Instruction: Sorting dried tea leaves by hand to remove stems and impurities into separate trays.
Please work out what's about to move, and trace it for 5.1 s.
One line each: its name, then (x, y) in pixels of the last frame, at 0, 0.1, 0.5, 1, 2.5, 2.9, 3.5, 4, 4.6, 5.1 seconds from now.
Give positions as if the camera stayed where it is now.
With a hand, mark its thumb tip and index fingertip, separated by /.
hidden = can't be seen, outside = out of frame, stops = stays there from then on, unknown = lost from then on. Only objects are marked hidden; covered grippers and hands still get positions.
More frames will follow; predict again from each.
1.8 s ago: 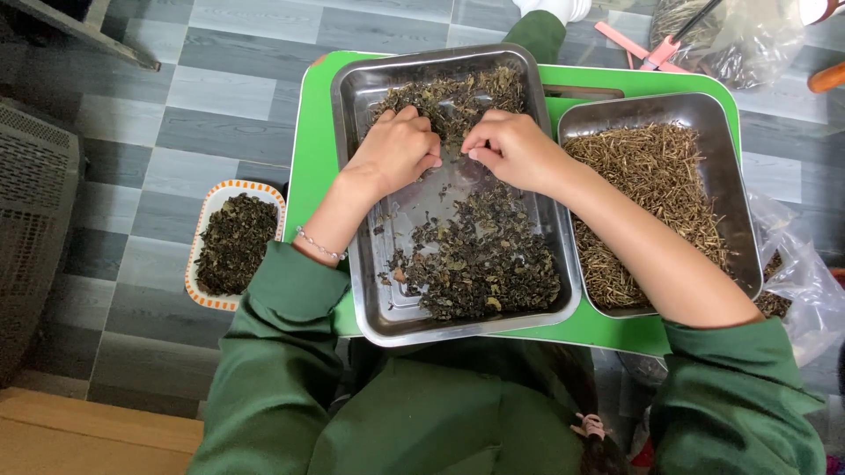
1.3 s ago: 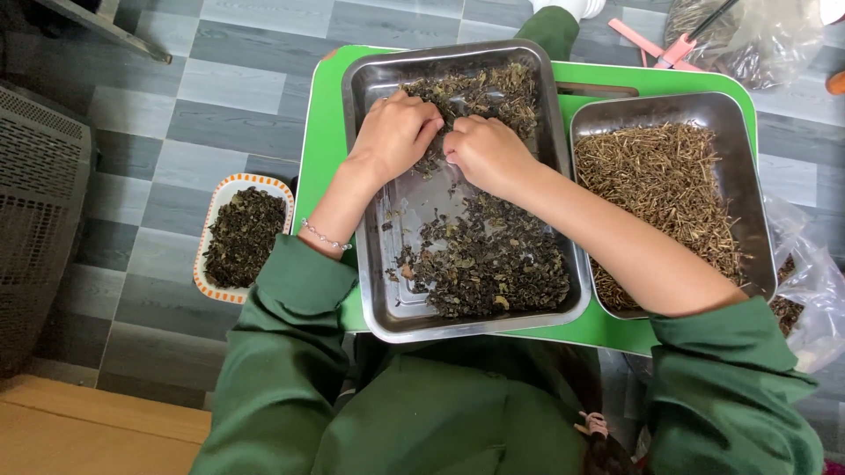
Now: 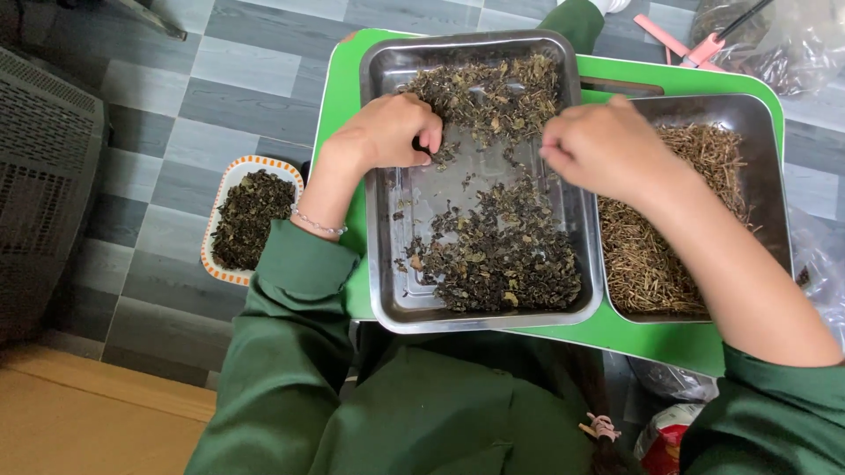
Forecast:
left hand: (427, 159)/(433, 151) (422, 161)/(425, 155) (430, 168)/(431, 160) (453, 162)/(444, 156) (415, 123)/(432, 116) (435, 129)/(432, 130) (459, 117)/(443, 119) (460, 112)/(448, 115) (464, 108)/(457, 111) (466, 100)/(463, 100)
right hand: (543, 153)/(554, 164) (519, 162)/(523, 166) (454, 175)/(450, 166) (457, 156)/(458, 156) (539, 209)/(543, 187) (459, 177)/(447, 156) (466, 129)/(461, 125) (476, 122)/(464, 123) (470, 128)/(464, 136) (469, 116)/(463, 110)

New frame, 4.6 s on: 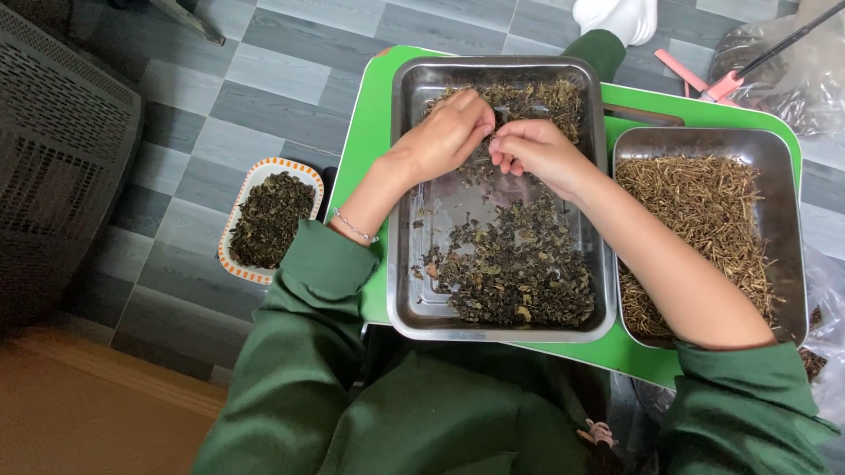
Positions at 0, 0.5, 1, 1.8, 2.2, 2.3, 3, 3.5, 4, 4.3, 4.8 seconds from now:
left hand: (490, 127)/(483, 129) (495, 120)/(492, 119) (499, 126)/(493, 128) (499, 119)/(495, 123) (496, 112)/(491, 114) (497, 113)/(493, 114) (476, 161)/(478, 152) (475, 162)/(471, 157) (482, 157)/(472, 150) (496, 149)/(482, 149) (466, 130)/(452, 128)
right hand: (495, 146)/(488, 153) (496, 134)/(490, 129) (499, 145)/(501, 147) (499, 137)/(499, 138) (497, 141)/(498, 136) (498, 146)/(496, 134) (631, 212)/(619, 214) (552, 182)/(559, 187) (506, 166)/(501, 160) (510, 155)/(509, 143) (626, 173)/(621, 180)

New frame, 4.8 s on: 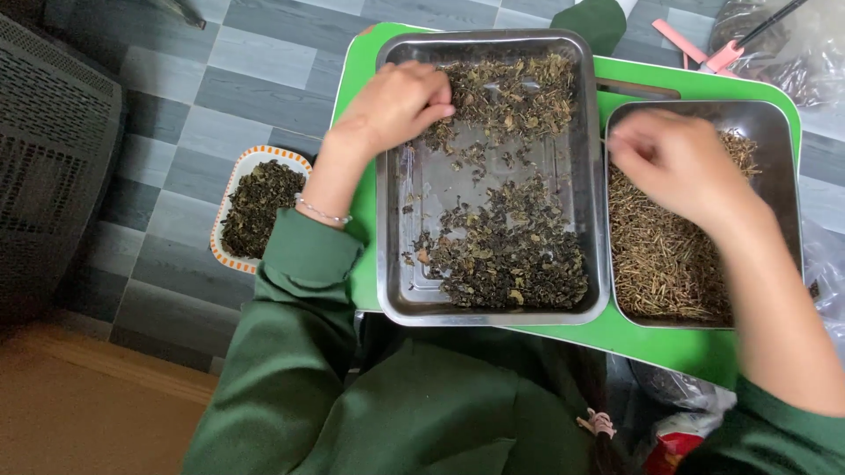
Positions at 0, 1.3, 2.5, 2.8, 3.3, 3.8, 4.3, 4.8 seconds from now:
left hand: (454, 112)/(439, 110) (420, 119)/(430, 120) (432, 127)/(444, 125) (439, 127)/(448, 124) (425, 127)/(438, 137) (449, 131)/(455, 121) (474, 126)/(480, 120) (444, 62)/(453, 57)
right hand: (619, 152)/(614, 160) (461, 165)/(438, 135) (487, 133)/(475, 132) (485, 133)/(475, 134) (478, 136)/(477, 146) (474, 131)/(470, 130) (475, 124)/(479, 105) (487, 149)/(479, 149)

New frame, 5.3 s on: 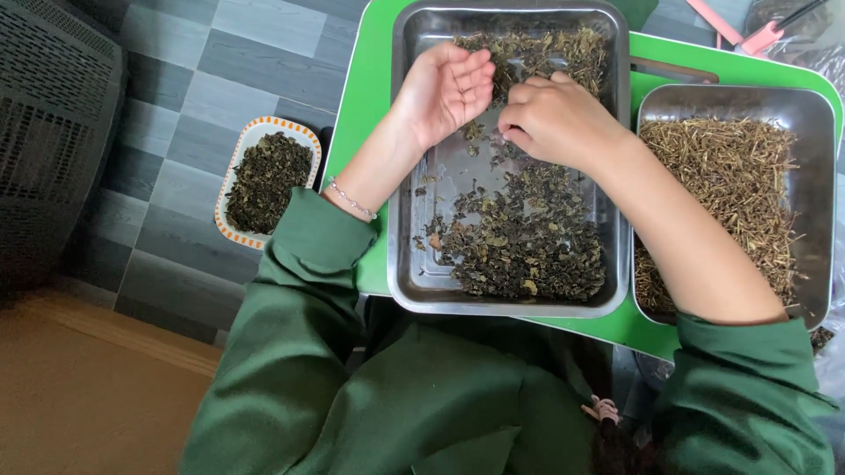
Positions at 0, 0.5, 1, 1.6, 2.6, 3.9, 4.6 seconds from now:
left hand: (469, 57)/(490, 56) (459, 49)/(500, 55) (461, 46)/(500, 41) (438, 43)/(473, 32) (434, 42)/(463, 33) (437, 42)/(466, 37) (439, 45)/(470, 38)
right hand: (506, 134)/(505, 132) (521, 118)/(525, 126) (537, 87)/(530, 88) (532, 129)/(517, 130) (495, 161)/(476, 150) (490, 145)/(477, 137) (493, 133)/(476, 120)

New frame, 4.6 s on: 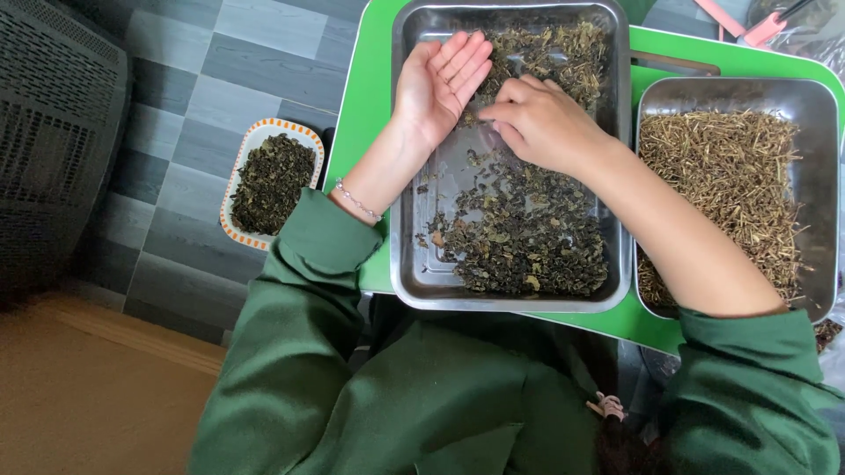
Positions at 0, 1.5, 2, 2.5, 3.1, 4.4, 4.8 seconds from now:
left hand: (440, 43)/(471, 36) (468, 55)/(501, 59) (431, 38)/(467, 26) (433, 38)/(469, 28) (438, 39)/(476, 33) (441, 41)/(477, 32) (445, 40)/(481, 33)
right hand: (495, 130)/(478, 117) (505, 81)/(494, 77) (483, 144)/(472, 130) (473, 143)/(470, 133) (481, 140)/(487, 139) (463, 153)/(456, 143) (466, 144)/(472, 144)

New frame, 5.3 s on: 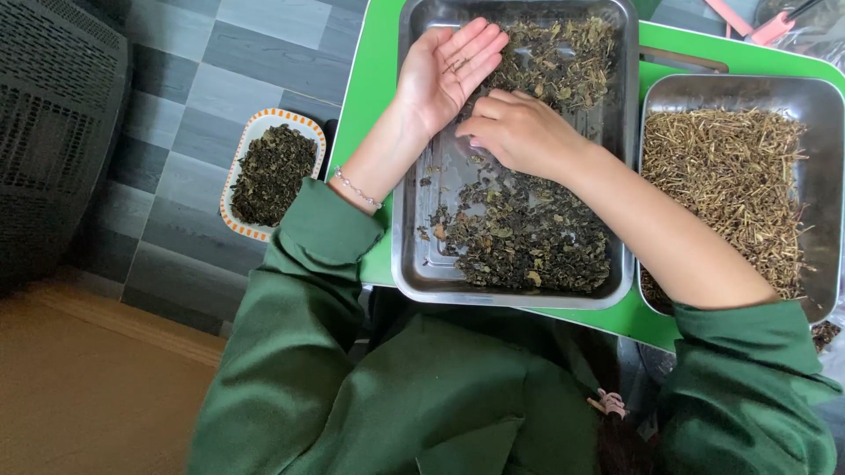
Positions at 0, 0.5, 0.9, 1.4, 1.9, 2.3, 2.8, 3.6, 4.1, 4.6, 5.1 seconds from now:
small bunch of thin brown tea stems: (456, 65) (456, 64) (462, 69) (468, 79) (461, 71) (468, 80) (445, 59) (438, 49) (444, 58) (474, 86) (455, 62)
left hand: (452, 31)/(487, 25) (451, 31)/(486, 24) (457, 34)/(494, 31) (466, 43)/(505, 41) (455, 38)/(495, 31) (464, 42)/(503, 42) (437, 27)/(468, 14) (425, 15)/(453, 2) (434, 23)/(468, 15) (479, 50)/(515, 56) (449, 27)/(485, 21)
right hand: (474, 147)/(465, 140) (468, 164)/(463, 158) (473, 112)/(472, 116) (464, 130)/(462, 117) (447, 175)/(448, 167) (489, 80)/(487, 75) (507, 105)/(494, 74) (498, 110)/(495, 103) (499, 106)/(509, 113) (505, 75)/(500, 73) (507, 90)/(511, 91)

